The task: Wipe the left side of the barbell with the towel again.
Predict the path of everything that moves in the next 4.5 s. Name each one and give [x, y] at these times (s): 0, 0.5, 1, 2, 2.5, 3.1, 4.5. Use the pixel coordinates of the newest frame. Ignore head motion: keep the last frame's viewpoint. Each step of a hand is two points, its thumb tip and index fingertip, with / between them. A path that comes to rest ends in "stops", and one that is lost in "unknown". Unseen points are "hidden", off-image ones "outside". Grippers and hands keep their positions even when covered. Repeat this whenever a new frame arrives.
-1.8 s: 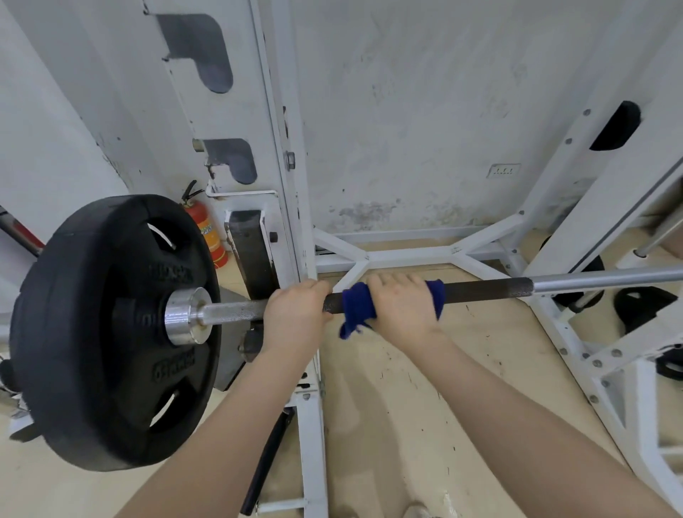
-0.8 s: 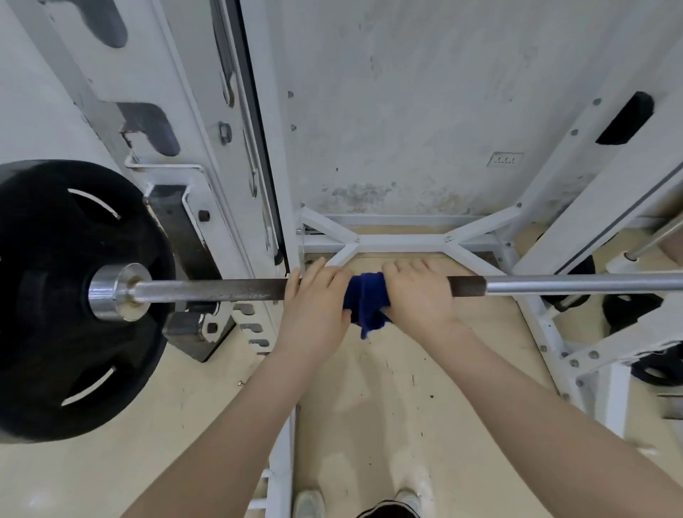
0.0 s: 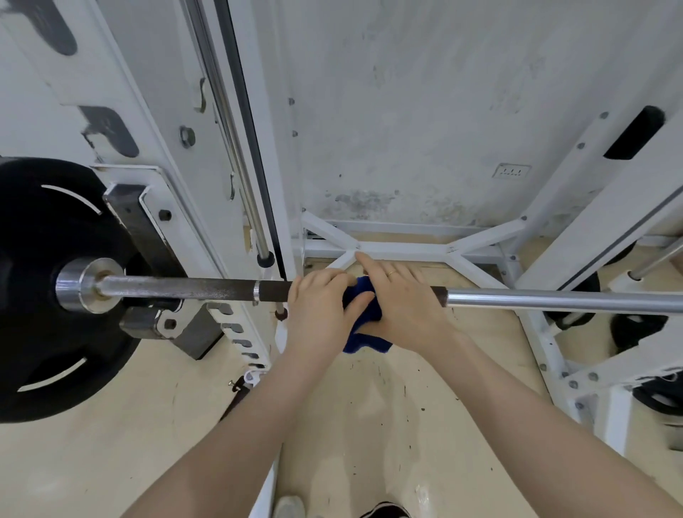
blue towel: [365, 317] [352, 319] [338, 305] [332, 310] [368, 316] [409, 310] [348, 311]
left hand: [367, 286]/[357, 286] [299, 295]/[304, 299] [270, 300]/[271, 269] [260, 305]/[269, 285] [308, 310]/[325, 281] [311, 296]/[322, 277] [301, 294]/[308, 276]
right hand: [346, 318]/[357, 245] [353, 282]/[356, 261] [295, 279]/[312, 284] [312, 280]/[316, 290] [343, 276]/[350, 297] [429, 282]/[434, 292] [345, 279]/[354, 271]

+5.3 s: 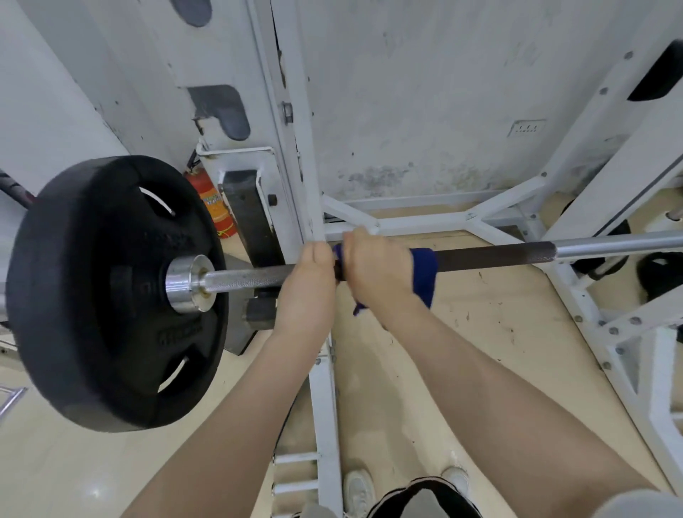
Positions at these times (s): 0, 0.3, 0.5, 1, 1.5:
blue towel: [406, 273] [384, 287] [385, 285] [416, 282] [505, 268]
left hand: [321, 273]/[321, 262] [329, 274]/[326, 264] [328, 277]/[332, 272] [390, 266]/[393, 242] [437, 269]/[435, 252]
right hand: [360, 248]/[362, 252] [406, 232]/[404, 235] [408, 227]/[406, 231] [434, 235]/[436, 238] [547, 217]/[535, 230]

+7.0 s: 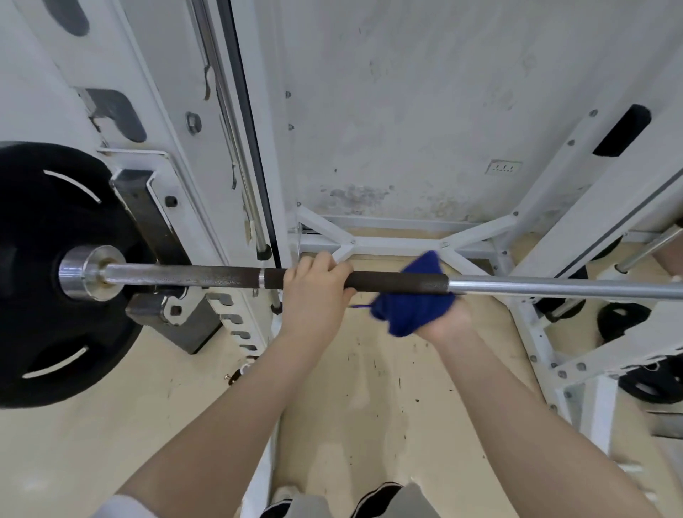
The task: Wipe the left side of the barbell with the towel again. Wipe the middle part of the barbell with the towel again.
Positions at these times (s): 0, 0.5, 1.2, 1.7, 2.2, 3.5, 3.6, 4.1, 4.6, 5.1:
blue towel: hidden hidden [318, 300] [286, 258] [379, 307] outside outside outside outside outside
left hand: [351, 285]/[347, 268] [347, 283]/[344, 267] [307, 274]/[299, 256] [293, 275]/[290, 264] [290, 276]/[290, 257] outside outside outside outside outside

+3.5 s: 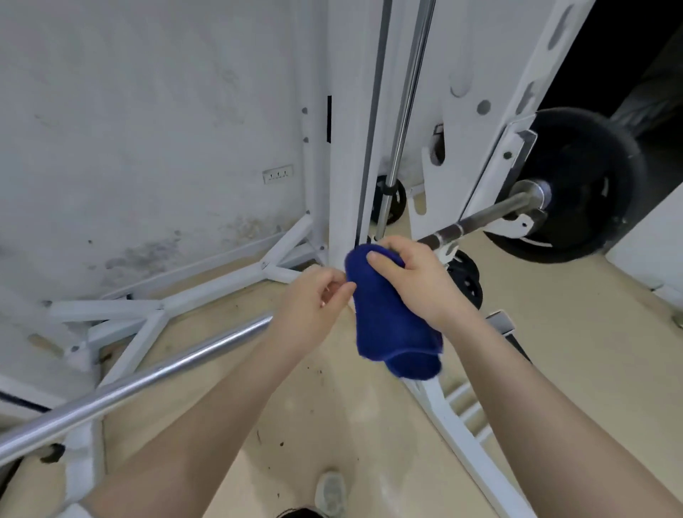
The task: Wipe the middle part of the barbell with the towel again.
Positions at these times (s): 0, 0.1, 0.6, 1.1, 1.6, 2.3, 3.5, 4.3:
blue towel: [387, 310] [373, 274] [364, 287] [393, 279] [458, 242] [478, 226] [399, 267] [370, 279]
left hand: [350, 282]/[355, 288] [336, 260]/[348, 268] [344, 275]/[338, 264] [346, 278]/[338, 270] [415, 249]/[407, 232] [412, 255]/[402, 242] [331, 300]/[325, 283] [329, 288]/[322, 280]
right hand: [369, 250]/[370, 265] [354, 222]/[356, 227] [358, 252]/[374, 267] [387, 243]/[396, 248] [460, 204]/[465, 212] [433, 227]/[437, 235] [377, 231]/[392, 237] [352, 251]/[370, 269]

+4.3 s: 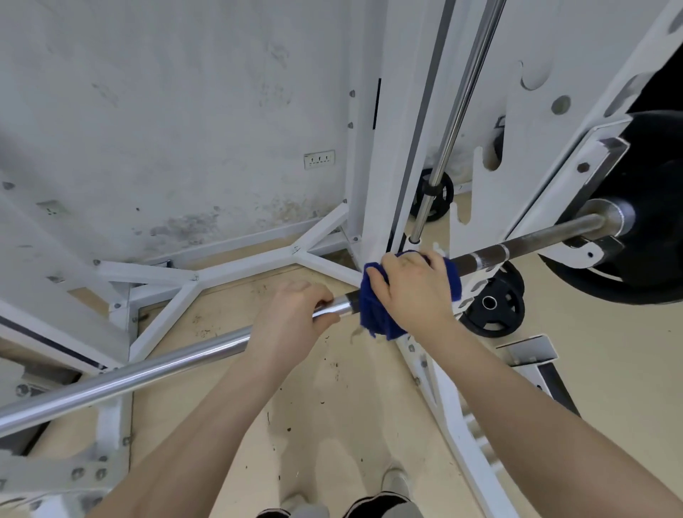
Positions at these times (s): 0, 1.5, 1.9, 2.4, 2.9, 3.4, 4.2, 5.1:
blue towel: [386, 299] [410, 264] [414, 299] [372, 322] [366, 301] [412, 298] [471, 284] [508, 268]
left hand: [337, 304]/[331, 293] [427, 284]/[411, 269] [405, 283]/[390, 294] [319, 248]/[324, 239] [312, 274]/[322, 272] [356, 304]/[351, 287] [435, 286]/[426, 252] [447, 274]/[441, 258]
right hand: [370, 265]/[388, 286] [421, 186]/[406, 181] [440, 186]/[430, 191] [341, 300]/[363, 300] [370, 274]/[387, 291] [407, 259]/[414, 274] [485, 238]/[486, 252] [507, 225]/[505, 226]

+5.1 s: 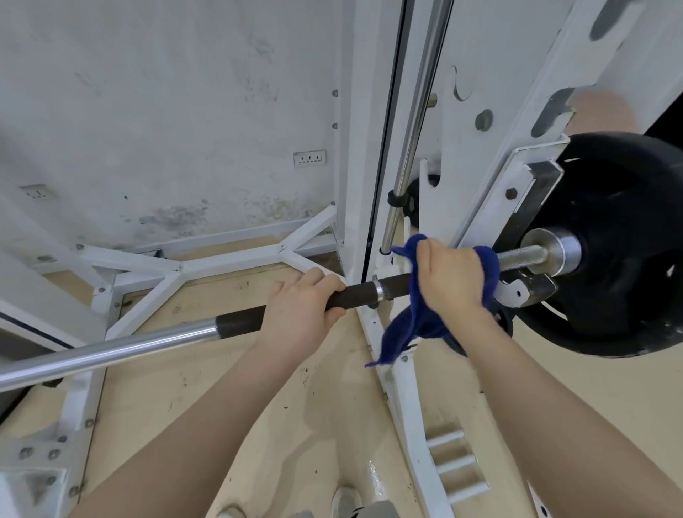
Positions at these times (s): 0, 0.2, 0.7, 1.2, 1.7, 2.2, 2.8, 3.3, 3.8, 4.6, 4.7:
blue towel: [425, 299] [426, 290] [379, 305] [329, 313] [274, 330] [296, 317] [370, 300] [320, 355] [349, 291] [335, 308] [332, 311]
left hand: [343, 302]/[343, 283] [342, 300]/[341, 282] [263, 311]/[258, 269] [222, 333]/[204, 324] [221, 328]/[210, 319] [217, 325]/[208, 318] [277, 313]/[283, 292] [273, 318]/[276, 303] [272, 322]/[275, 304] [260, 317]/[269, 297] [249, 318]/[254, 294]
right hand: [427, 251]/[428, 252] [351, 289]/[354, 293] [286, 285]/[296, 291] [251, 291]/[263, 292] [263, 288]/[281, 296] [313, 269]/[328, 287] [384, 246]/[398, 267] [338, 296]/[353, 311] [390, 292]/[369, 277] [373, 306]/[357, 290] [337, 308]/[323, 300]

